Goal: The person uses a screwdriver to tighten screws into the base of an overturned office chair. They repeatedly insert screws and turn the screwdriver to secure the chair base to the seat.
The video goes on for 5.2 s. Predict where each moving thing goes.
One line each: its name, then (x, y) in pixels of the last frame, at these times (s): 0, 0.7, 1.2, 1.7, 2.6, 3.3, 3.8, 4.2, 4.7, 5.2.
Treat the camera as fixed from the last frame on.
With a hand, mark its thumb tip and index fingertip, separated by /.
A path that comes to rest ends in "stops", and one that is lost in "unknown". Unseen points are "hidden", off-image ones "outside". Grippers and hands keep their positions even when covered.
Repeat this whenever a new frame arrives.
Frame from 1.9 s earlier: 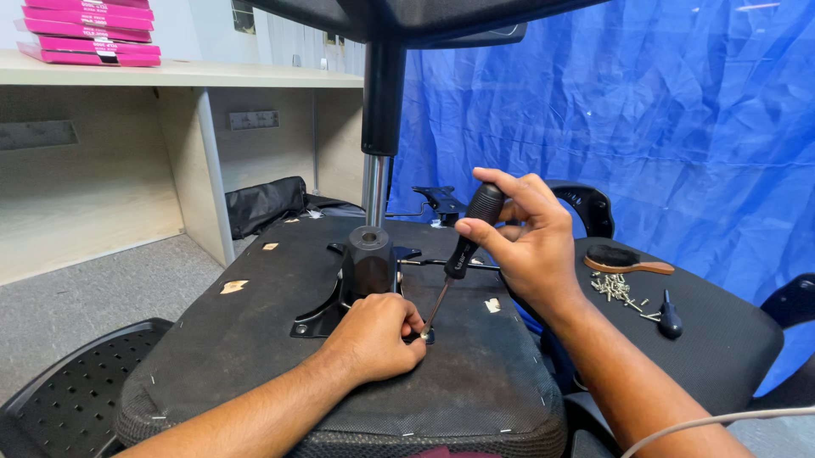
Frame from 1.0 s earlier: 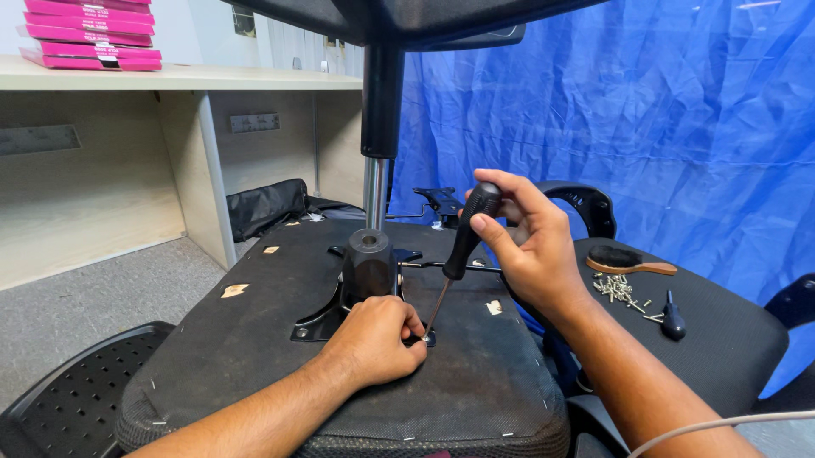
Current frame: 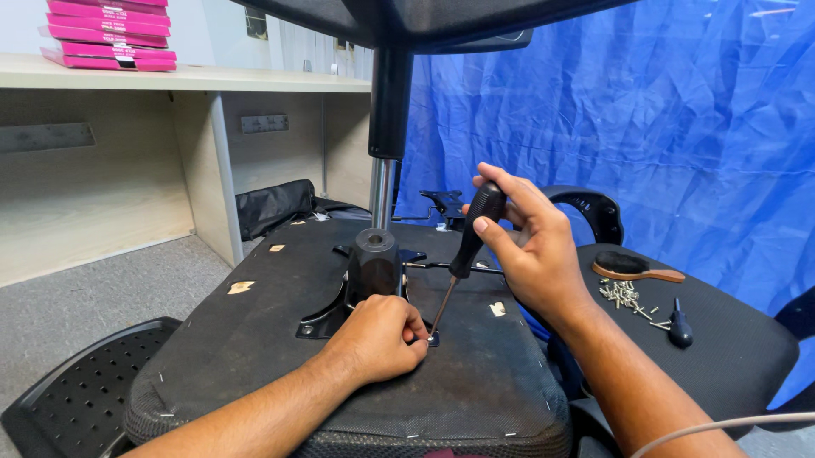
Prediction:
black-handled screwdriver: (465, 258) (473, 253) (465, 256) (461, 254) (458, 254) (449, 251) (454, 252) (458, 253) (450, 255) (444, 253)
right hand: (474, 222)/(479, 166) (476, 226)/(491, 169) (469, 225)/(484, 167) (460, 226)/(473, 166) (455, 231)/(468, 167) (448, 215)/(450, 165) (459, 219)/(455, 167) (458, 220)/(458, 173) (448, 223)/(446, 172) (433, 225)/(437, 172)

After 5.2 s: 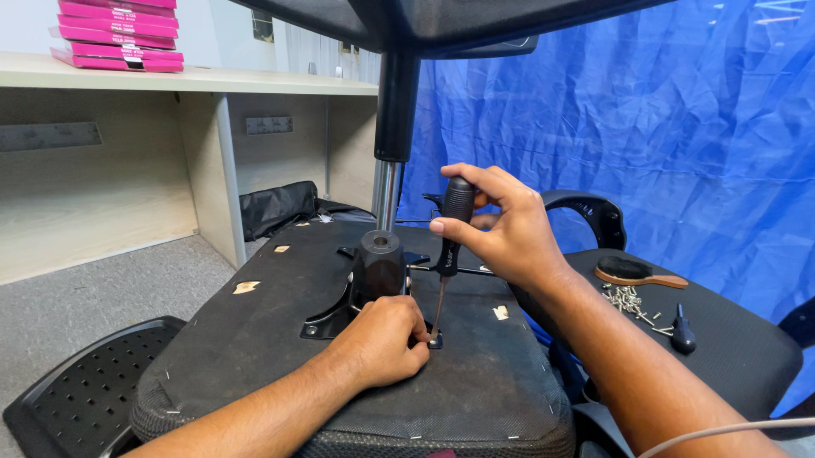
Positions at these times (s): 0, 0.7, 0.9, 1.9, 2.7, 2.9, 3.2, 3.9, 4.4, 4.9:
black-handled screwdriver: (448, 256) (457, 255) (463, 257) (458, 256) (456, 257) (456, 259) (467, 263) (475, 268) (470, 263) (459, 264)
right hand: (438, 228)/(443, 175) (466, 229)/(465, 168) (460, 231)/(473, 179) (451, 227)/(470, 178) (457, 229)/(463, 175) (457, 237)/(459, 179) (484, 244)/(481, 193) (499, 235)/(495, 188) (488, 228)/(485, 183) (460, 231)/(464, 178)

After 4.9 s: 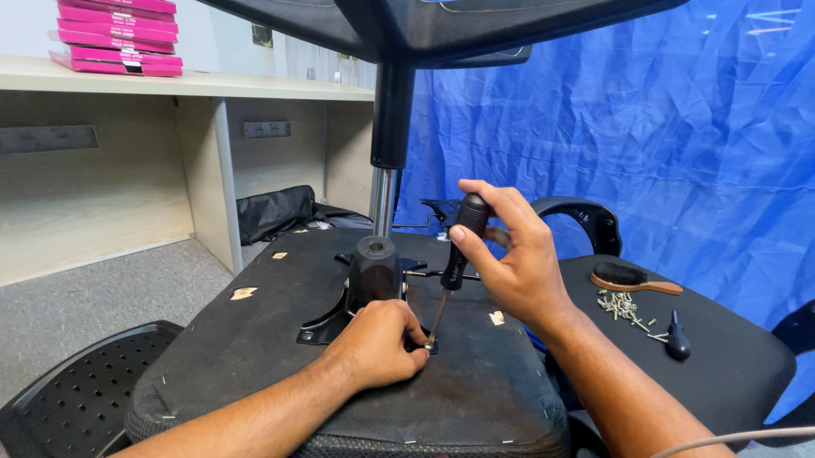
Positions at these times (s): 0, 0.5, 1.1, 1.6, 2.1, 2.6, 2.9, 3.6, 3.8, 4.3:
right hand: (457, 235)/(461, 183) (465, 235)/(482, 185) (454, 239)/(471, 184) (452, 240)/(464, 185) (454, 239)/(460, 193) (456, 231)/(460, 195) (467, 240)/(461, 188) (445, 243)/(450, 189) (457, 243)/(454, 183) (484, 237)/(478, 187)

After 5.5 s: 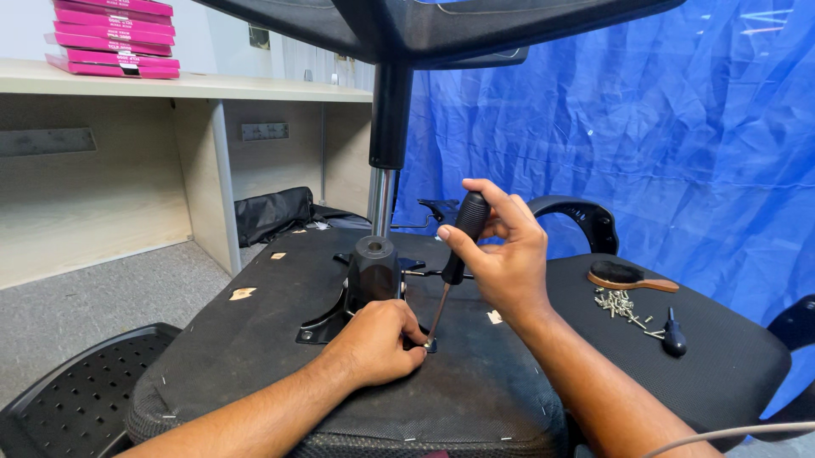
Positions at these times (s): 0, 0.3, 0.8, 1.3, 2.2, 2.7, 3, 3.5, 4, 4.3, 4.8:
black-handled screwdriver: (456, 265) (456, 264) (462, 266) (458, 264) (473, 266) (481, 270) (494, 272) (501, 278) (516, 273) (507, 266) (495, 260)
left hand: (420, 353)/(420, 343) (421, 353)/(422, 341) (420, 352)/(420, 341) (421, 353)/(417, 343) (421, 354)/(416, 343) (421, 355)/(418, 343) (417, 369)/(407, 344) (258, 309)/(231, 260) (256, 325)/(212, 303) (265, 329)/(242, 299) (333, 351)/(319, 322)
right hand: (445, 231)/(464, 184) (461, 247)/(473, 180) (458, 238)/(481, 185) (451, 244)/(468, 181) (466, 237)/(492, 194) (482, 241)/(519, 188) (499, 241)/(540, 193) (506, 251)/(547, 207) (523, 243)/(571, 204) (513, 232)/(546, 190) (500, 227)/(528, 188)

